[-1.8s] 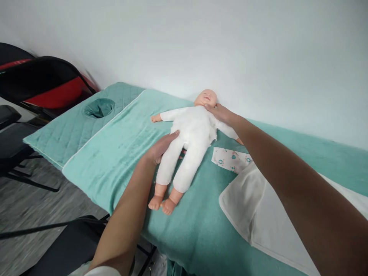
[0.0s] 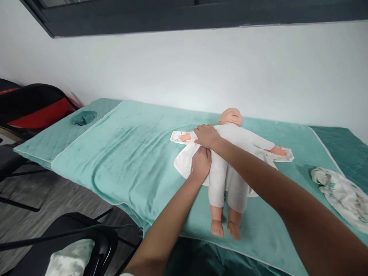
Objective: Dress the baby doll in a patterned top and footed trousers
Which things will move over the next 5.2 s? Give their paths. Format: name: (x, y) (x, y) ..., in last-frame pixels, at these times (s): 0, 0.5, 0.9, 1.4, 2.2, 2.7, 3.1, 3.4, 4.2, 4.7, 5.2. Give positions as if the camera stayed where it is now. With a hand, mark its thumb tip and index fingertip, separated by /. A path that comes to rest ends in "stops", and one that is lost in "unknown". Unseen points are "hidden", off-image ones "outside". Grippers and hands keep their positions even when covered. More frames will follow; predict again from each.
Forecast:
baby doll: (232, 144) (236, 149) (241, 148) (243, 149) (239, 150) (239, 150) (230, 147) (227, 147) stops
patterned baby top: (221, 157) (214, 160) (218, 162) (218, 163) (216, 159) (219, 160) (248, 164) (241, 160) (225, 148) (224, 151) (220, 150)
left hand: (208, 149)/(211, 151) (198, 141)/(199, 142) (193, 140)/(193, 139) (200, 140)/(200, 142) (198, 139)/(198, 141) (213, 132)/(212, 138) (216, 125)/(214, 131) (217, 123)/(214, 129) (226, 162)/(229, 158) (207, 168)/(208, 172) (178, 145)/(178, 134)
right hand: (196, 141)/(196, 134) (200, 136)/(202, 132) (203, 140)/(208, 139) (204, 138)/(208, 137) (254, 132)/(256, 128) (257, 139)/(258, 139) (247, 142)/(248, 135) (244, 147)/(242, 136) (244, 148)/(242, 140) stops

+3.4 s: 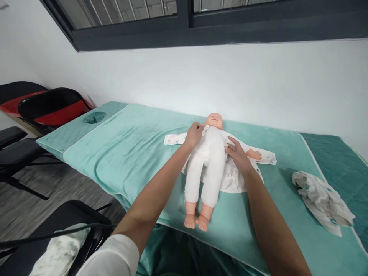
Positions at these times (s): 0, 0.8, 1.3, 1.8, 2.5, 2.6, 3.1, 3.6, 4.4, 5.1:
patterned baby top: (221, 159) (207, 147) (208, 150) (207, 150) (222, 158) (223, 158) (232, 166) (231, 162) (236, 160) (226, 151)
left hand: (203, 125)/(200, 131) (206, 159)/(210, 156) (190, 164)/(191, 168) (171, 144)/(172, 135) (213, 131)/(216, 129) (215, 131)/(218, 128) (244, 145)/(248, 145) (236, 140)/(241, 140) (233, 143)/(232, 143) (227, 132)/(231, 134)
right hand: (225, 147)/(227, 138) (226, 148)/(228, 142) (226, 149)/(228, 143) (227, 150)/(228, 144) (268, 147)/(269, 147) (270, 148)/(270, 147) (261, 153)/(266, 142) (260, 149)/(263, 153) (278, 143)/(281, 150) (236, 162)/(233, 148)

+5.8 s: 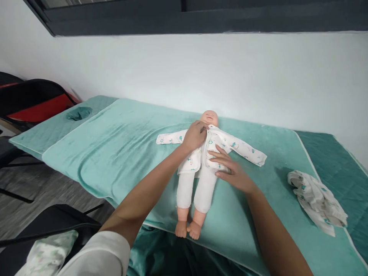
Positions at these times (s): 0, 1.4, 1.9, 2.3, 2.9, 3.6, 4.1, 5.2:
left hand: (205, 129)/(210, 131) (182, 173)/(185, 171) (178, 175)/(179, 168) (176, 176)/(178, 177) (183, 148)/(185, 147) (187, 147)/(187, 148) (183, 144)/(185, 148) (184, 142)/(191, 148)
right hand: (215, 174)/(209, 161) (225, 176)/(227, 170) (231, 182)/(230, 166) (226, 189)/(215, 177) (213, 138)/(218, 139) (202, 127)/(206, 129) (209, 127)/(211, 130) (211, 146)/(212, 148)

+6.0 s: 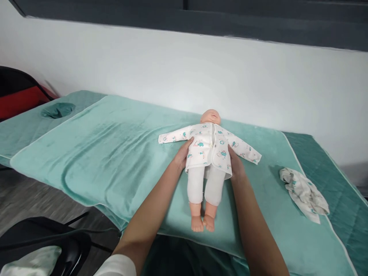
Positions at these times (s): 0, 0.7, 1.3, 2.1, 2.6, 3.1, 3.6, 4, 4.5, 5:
patterned footed trousers: (304, 192) (304, 192) (304, 192) (304, 192) (304, 192) (304, 192) (304, 192) (304, 192) (304, 192) (310, 205)
left hand: (195, 138)/(201, 139) (184, 132)/(190, 133) (167, 128)/(171, 127) (161, 130)/(160, 128) (182, 169)/(179, 158) (185, 169)/(186, 171) (197, 159)/(198, 157) (179, 148)/(176, 149) (173, 158)/(163, 154) (191, 174)/(196, 171)
right hand: (226, 145)/(219, 144) (243, 142)/(237, 141) (261, 146)/(256, 141) (259, 153)/(269, 148) (228, 179)/(234, 169) (232, 179)/(235, 168) (225, 164)/(223, 160) (242, 162)/(247, 160) (269, 186)/(271, 181) (318, 205)/(324, 205)

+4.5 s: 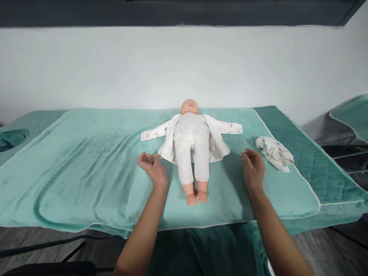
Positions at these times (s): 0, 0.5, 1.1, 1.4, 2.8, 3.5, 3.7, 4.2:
patterned footed trousers: (275, 153) (277, 159) (207, 206) (178, 256) (182, 233) (178, 197) (176, 196) (185, 188)
left hand: (156, 155)/(145, 154) (177, 165)/(181, 161) (240, 268)/(220, 189) unknown
right hand: (246, 154)/(247, 150) (282, 157)/(286, 156) (220, 156)/(217, 147) unknown

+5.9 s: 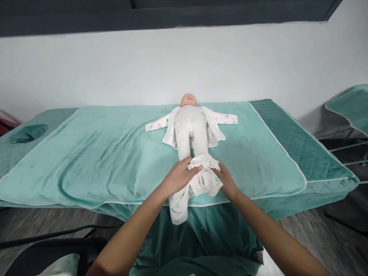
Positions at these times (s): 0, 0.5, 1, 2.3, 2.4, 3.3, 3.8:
patterned footed trousers: (195, 181) (198, 168) (199, 162) (188, 155) (189, 154) (184, 154) (191, 153)
left hand: (203, 166)/(198, 170) (204, 153)/(204, 151) (200, 147)/(198, 146) (190, 135)/(189, 137) (190, 138)/(187, 141) (184, 131)/(185, 134) (189, 139)/(189, 138)

